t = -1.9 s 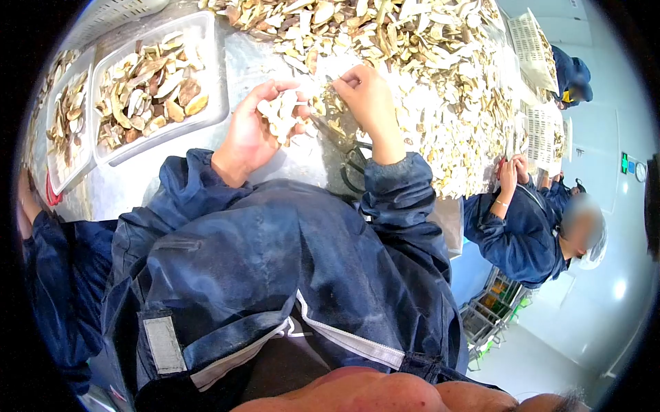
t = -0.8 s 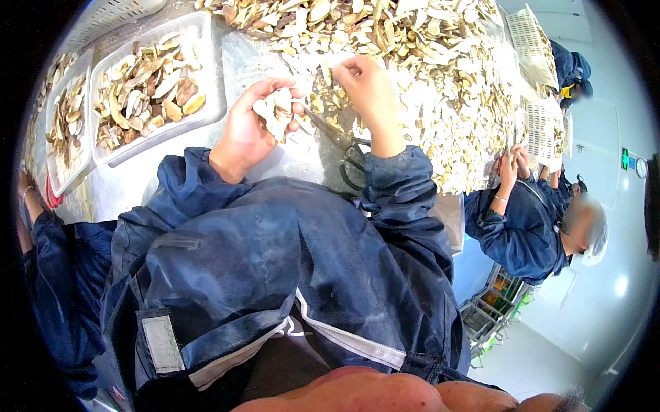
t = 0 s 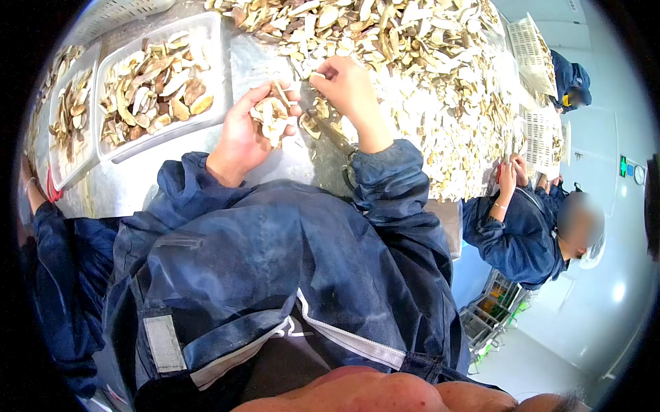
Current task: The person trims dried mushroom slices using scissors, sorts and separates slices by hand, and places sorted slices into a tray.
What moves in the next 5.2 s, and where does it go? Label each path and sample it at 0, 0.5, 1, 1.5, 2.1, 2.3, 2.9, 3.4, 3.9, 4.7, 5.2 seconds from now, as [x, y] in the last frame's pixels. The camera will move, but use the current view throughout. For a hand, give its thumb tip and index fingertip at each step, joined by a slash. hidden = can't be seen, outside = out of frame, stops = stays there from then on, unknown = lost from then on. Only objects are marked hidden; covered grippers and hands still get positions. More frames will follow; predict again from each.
left hand: [261, 86]/[286, 84] [258, 83]/[286, 78] [257, 81]/[287, 77] [255, 82]/[284, 78] [259, 80]/[289, 79] [258, 81]/[288, 78] [256, 81]/[285, 76] [257, 78]/[287, 77] [255, 77]/[285, 74] [264, 81]/[299, 83] [267, 85]/[300, 86]
right hand: [314, 77]/[322, 72] [316, 79]/[328, 77] [295, 66]/[302, 71] [330, 77]/[334, 73] [320, 65]/[322, 58] [308, 76]/[310, 70] [311, 64]/[315, 61] [321, 53]/[328, 50] [300, 76]/[297, 82] [326, 67]/[327, 64] [339, 75]/[346, 75]

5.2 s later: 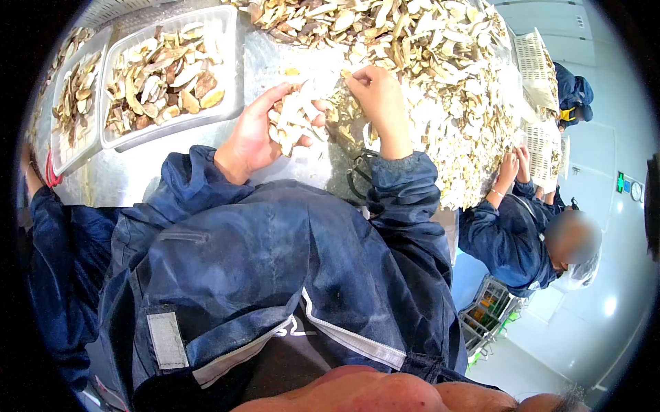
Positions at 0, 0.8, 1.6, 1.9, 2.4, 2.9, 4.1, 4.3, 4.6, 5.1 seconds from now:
handful of pale dried mushroom slices: [293, 117] [288, 113] [261, 117] [141, 68] hidden hidden hidden hidden hidden hidden
small bunch of dried mushroom slices: hidden hidden hidden hidden [321, 102] [328, 98] [295, 133] [294, 138] [291, 134] [290, 133]
left hand: [282, 84]/[314, 87] [276, 78]/[306, 80] [239, 82]/[281, 77] [123, 37]/[151, 18] [194, 43]/[192, 28] [177, 61]/[175, 41] [310, 114]/[323, 108] [311, 119]/[325, 117] [309, 119]/[321, 116] [309, 117]/[320, 115]
right hand: [351, 80]/[357, 81] [349, 88]/[356, 87] [337, 90]/[337, 94] [339, 96]/[339, 99] [335, 105]/[336, 96] [337, 105]/[338, 93] [364, 93]/[369, 87] [351, 59]/[368, 56] [363, 71]/[372, 62] [345, 68]/[364, 74]

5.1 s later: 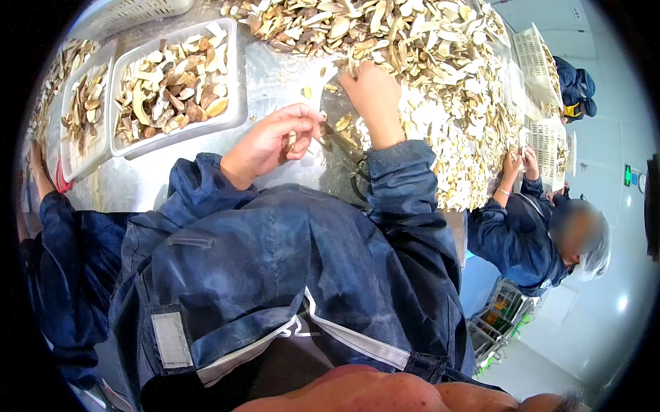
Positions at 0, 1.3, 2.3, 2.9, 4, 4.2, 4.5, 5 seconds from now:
small bunch of dried mushroom slices: [292, 138] hidden hidden hidden [310, 129] [306, 121] [303, 112] [310, 129]
left hand: [308, 122]/[319, 120] [308, 114]/[314, 115] [312, 117]/[316, 123] [319, 128]/[319, 130] [330, 108]/[342, 105] [310, 89]/[330, 96] [295, 80]/[322, 89] [316, 99]/[335, 106]
right hand: [343, 74]/[362, 79] [322, 114]/[322, 120] [327, 115]/[331, 108] [335, 113]/[330, 114] [374, 80]/[382, 76] [368, 89]/[373, 87] [329, 70]/[336, 57] [406, 104]/[413, 100]

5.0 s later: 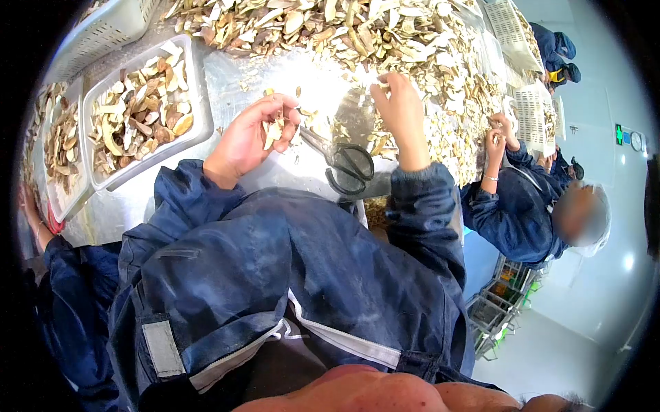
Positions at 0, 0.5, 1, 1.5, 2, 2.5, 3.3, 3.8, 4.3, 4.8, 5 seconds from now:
long yellowish mushroom slice: hidden [346, 51] [288, 100] [285, 100] [286, 99] [287, 107] [283, 123] [267, 121] [272, 118] hidden hidden
broad white mushroom slice: hidden hidden hidden hidden hidden hidden hidden hidden [342, 63] [276, 113] [274, 117]
left hand: [275, 100]/[296, 103] [271, 98]/[288, 106] [277, 103]/[291, 97] [287, 109]/[291, 108] [289, 109]/[289, 111] [295, 117]/[293, 122] [277, 109]/[293, 114] [264, 99]/[280, 102] [264, 95]/[283, 96] [256, 87]/[285, 90] [263, 93]/[285, 93]
right hand: [373, 88]/[381, 83] [354, 67]/[359, 61] [305, 108]/[295, 104] [300, 112]/[298, 115] [306, 105]/[303, 110] [297, 107]/[295, 110] [360, 69]/[366, 64] [348, 61]/[355, 57] [345, 65]/[347, 60] [334, 51]/[341, 40] [339, 42]/[337, 29]

